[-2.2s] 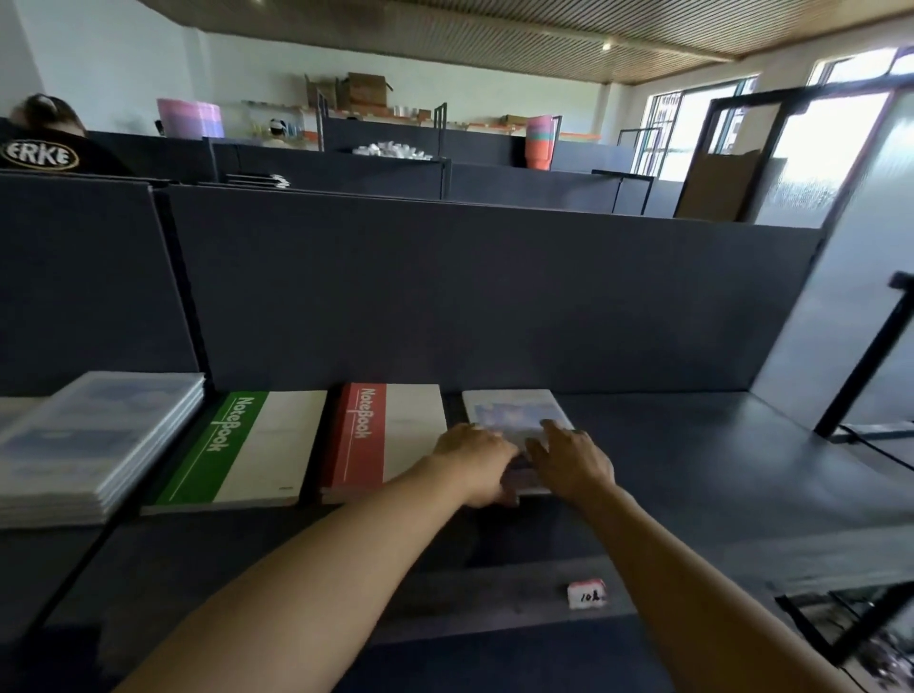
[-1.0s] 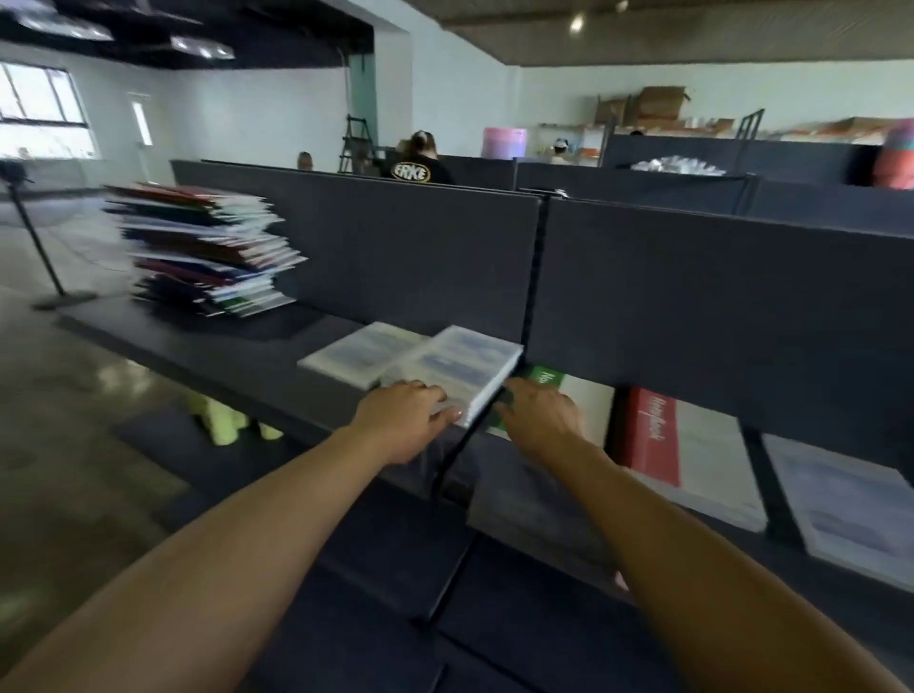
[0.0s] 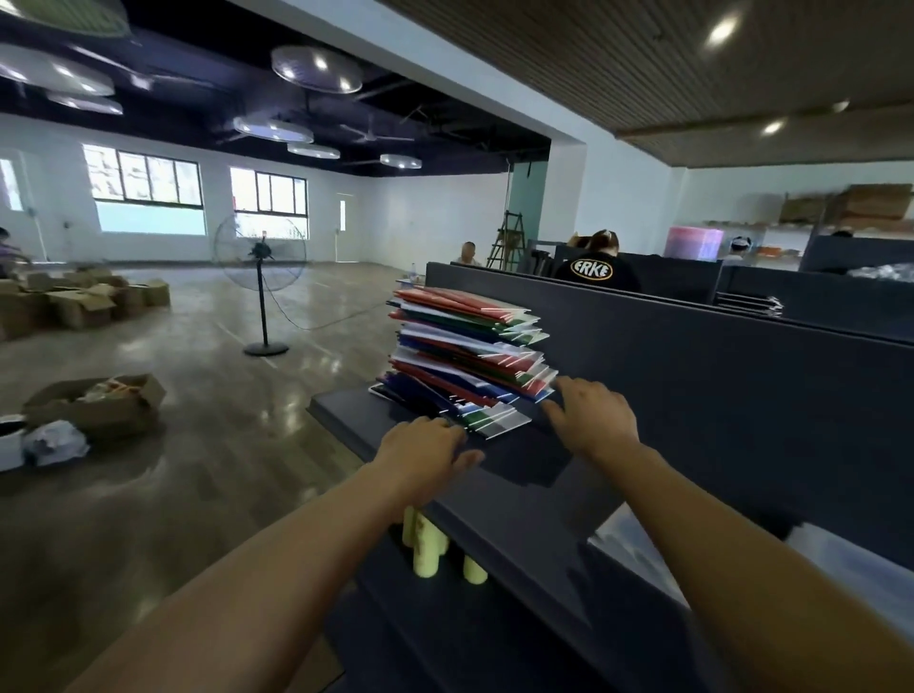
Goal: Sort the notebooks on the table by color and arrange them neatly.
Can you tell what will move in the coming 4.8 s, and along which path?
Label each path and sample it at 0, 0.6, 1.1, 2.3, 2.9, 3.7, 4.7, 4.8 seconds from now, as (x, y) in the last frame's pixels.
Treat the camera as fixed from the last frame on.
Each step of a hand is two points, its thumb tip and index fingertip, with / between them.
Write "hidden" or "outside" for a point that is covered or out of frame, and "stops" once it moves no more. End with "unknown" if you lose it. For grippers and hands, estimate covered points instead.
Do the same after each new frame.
bunch of red and white notebooks: (464, 302) (464, 302) (446, 300) (498, 295) (642, 388) outside outside outside
left hand: (482, 449)/(461, 437) (471, 388)/(461, 390) (468, 382)/(459, 386) (506, 402)/(500, 402) (629, 504)/(615, 498) outside outside outside
right hand: (545, 395)/(553, 385) (477, 307)/(496, 297) (464, 310)/(484, 302) (545, 324)/(530, 285) (714, 461)/(691, 399) outside outside outside

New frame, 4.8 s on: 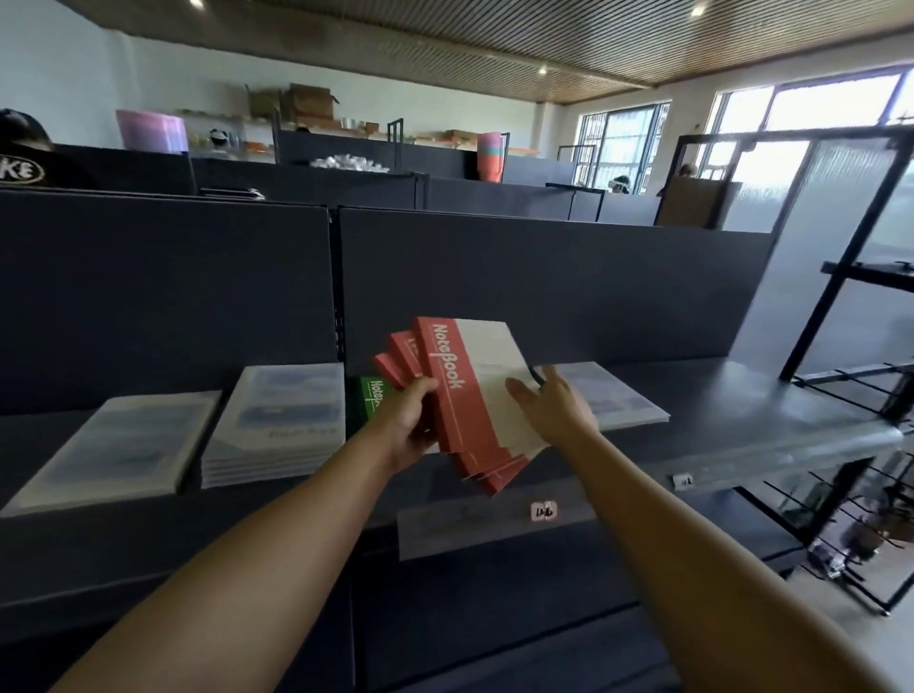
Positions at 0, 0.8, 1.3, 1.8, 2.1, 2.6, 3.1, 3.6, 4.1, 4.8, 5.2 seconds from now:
bunch of red and white notebooks: (468, 396) (546, 387) (510, 380) (495, 397) stops
left hand: (441, 383)/(456, 385) (537, 432)/(523, 396) (519, 391)/(503, 380) (489, 404)/(473, 394) (508, 408)/(485, 371) (518, 435)/(494, 388) (449, 422)/(418, 419) (117, 549)/(69, 535) outside outside outside
right hand: (510, 376)/(537, 371) (601, 431)/(588, 417) (574, 381)/(562, 363) (551, 396)/(543, 372) (534, 390)/(537, 369) (534, 427)/(528, 380) (465, 416)/(463, 389) (197, 496)/(198, 466) outside outside outside

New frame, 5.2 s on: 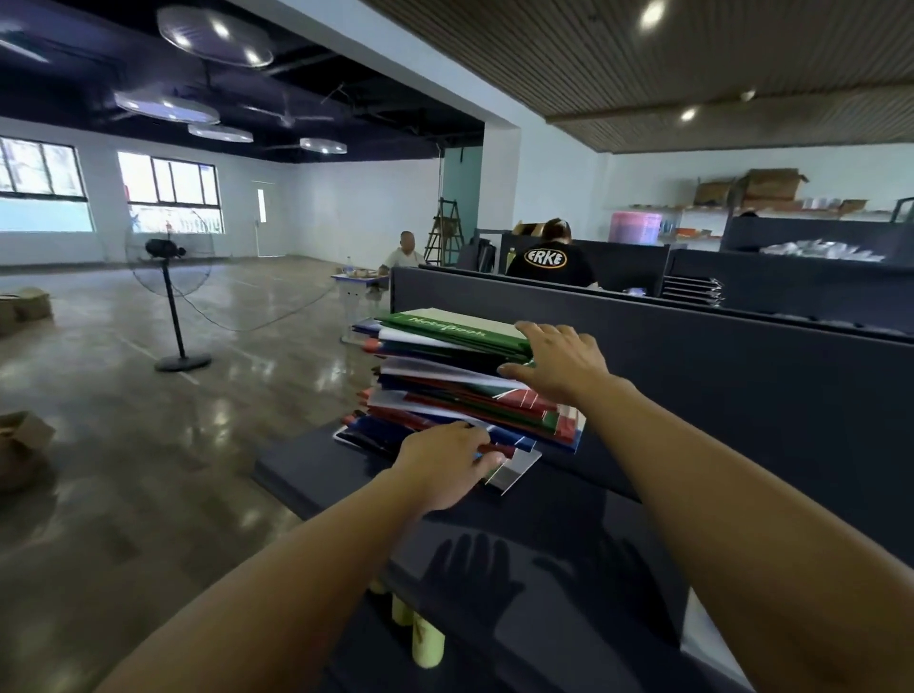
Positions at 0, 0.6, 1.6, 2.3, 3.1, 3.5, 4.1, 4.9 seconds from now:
bunch of green and white notebooks: (457, 329) (466, 323) (705, 385) hidden outside outside outside outside
left hand: (502, 449)/(486, 441) (492, 440)/(478, 437) (682, 565)/(654, 555) unknown
right hand: (498, 362)/(517, 318) (518, 337)/(504, 317) (852, 485)/(785, 412) unknown

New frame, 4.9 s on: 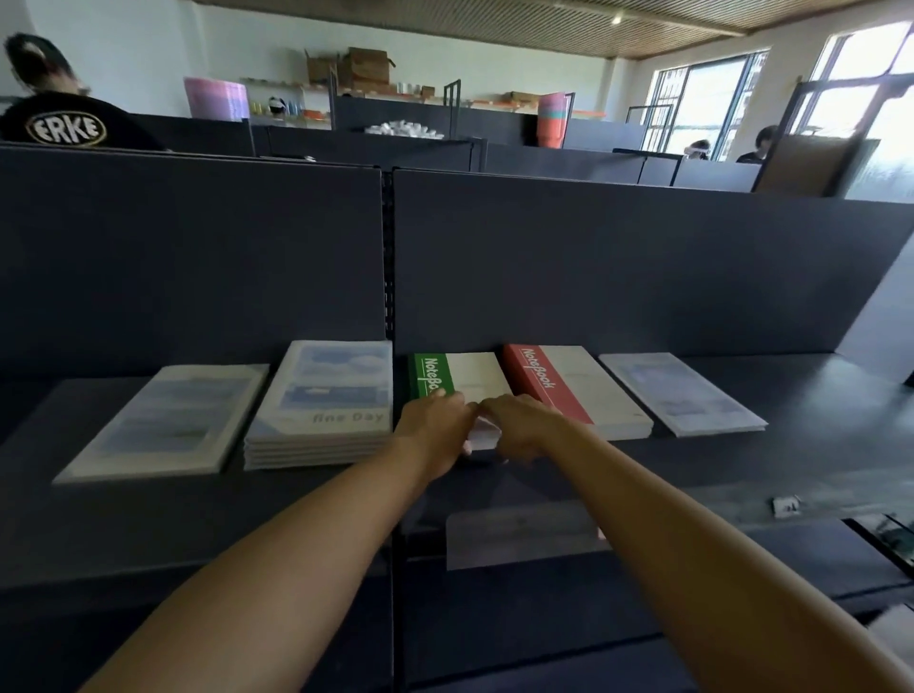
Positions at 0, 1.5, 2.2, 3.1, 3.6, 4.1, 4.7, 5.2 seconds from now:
white notebook with blue and yellow picture cover: outside outside outside outside outside outside (42, 344) (101, 373)
left hand: (469, 435)/(473, 406) outside outside outside outside outside (25, 356)/(54, 356) (45, 394)/(62, 349)
right hand: (497, 447)/(480, 412) (77, 412)/(80, 384) outside outside outside outside (140, 381)/(134, 319) (153, 401)/(183, 396)

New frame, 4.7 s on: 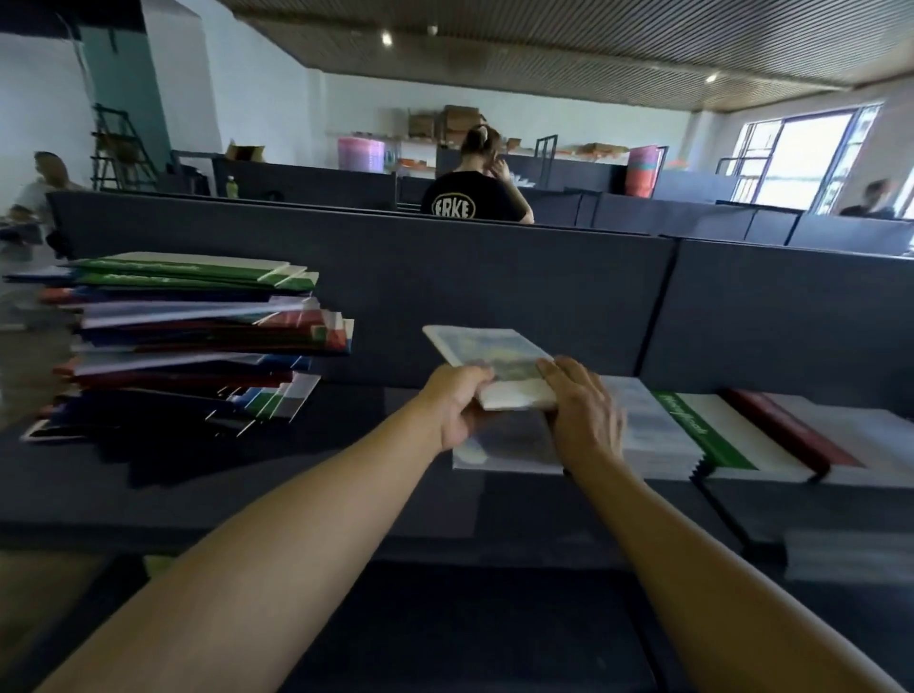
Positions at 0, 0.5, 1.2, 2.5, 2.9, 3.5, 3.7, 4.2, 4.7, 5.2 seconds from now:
white notebook with blue and yellow picture cover: (493, 364) (488, 388) (545, 378) outside outside outside outside outside outside hidden
left hand: (493, 373)/(499, 373) (460, 400)/(454, 367) (518, 359)/(509, 362) outside outside outside outside outside outside/(898, 446) (831, 621)/(746, 576)
right hand: (550, 397)/(543, 350) (527, 412)/(533, 410) (617, 408)/(602, 405) outside outside outside outside outside outside/(904, 421) (806, 535)/(758, 494)

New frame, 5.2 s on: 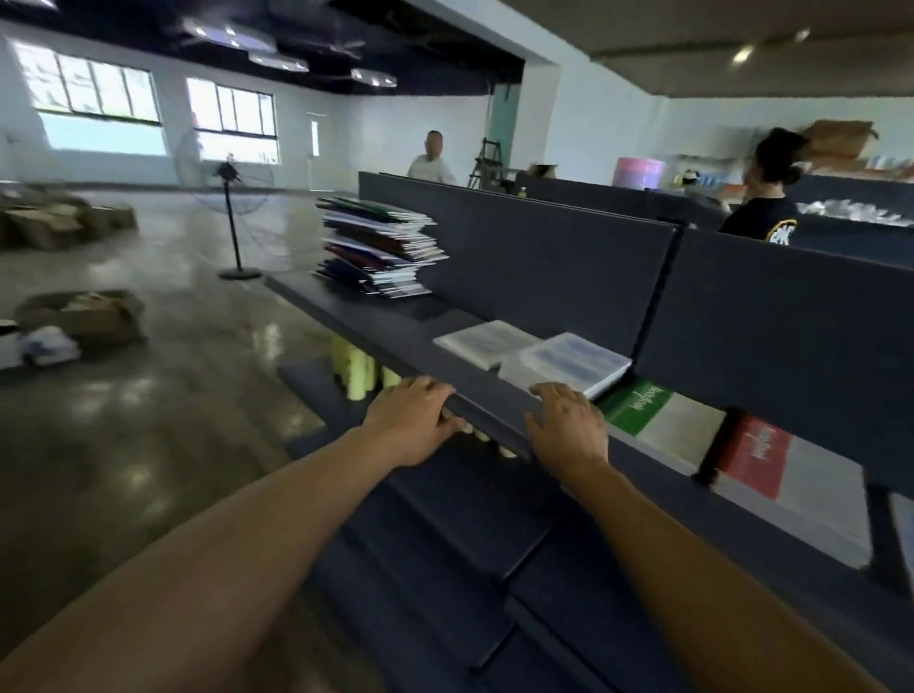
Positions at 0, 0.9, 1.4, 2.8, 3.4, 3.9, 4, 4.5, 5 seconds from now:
bunch of green and white notebooks: (383, 210) (383, 210) (383, 210) (384, 206) (385, 201) (395, 199) (395, 200) (396, 199) (424, 203)
left hand: (462, 413)/(452, 384) (362, 265)/(357, 250) (365, 220)/(363, 206) (384, 211)/(376, 204) (380, 202)/(383, 194) (381, 202)/(383, 197) (386, 206)/(387, 206) (386, 207)/(390, 210) (404, 233)/(408, 228)
right hand: (528, 409)/(533, 385) (425, 263)/(434, 256) (392, 222)/(406, 205) (395, 213)/(406, 208) (397, 204)/(405, 210) (410, 199)/(414, 208) (405, 199)/(413, 206) (422, 211)/(409, 189) (448, 225)/(443, 198)

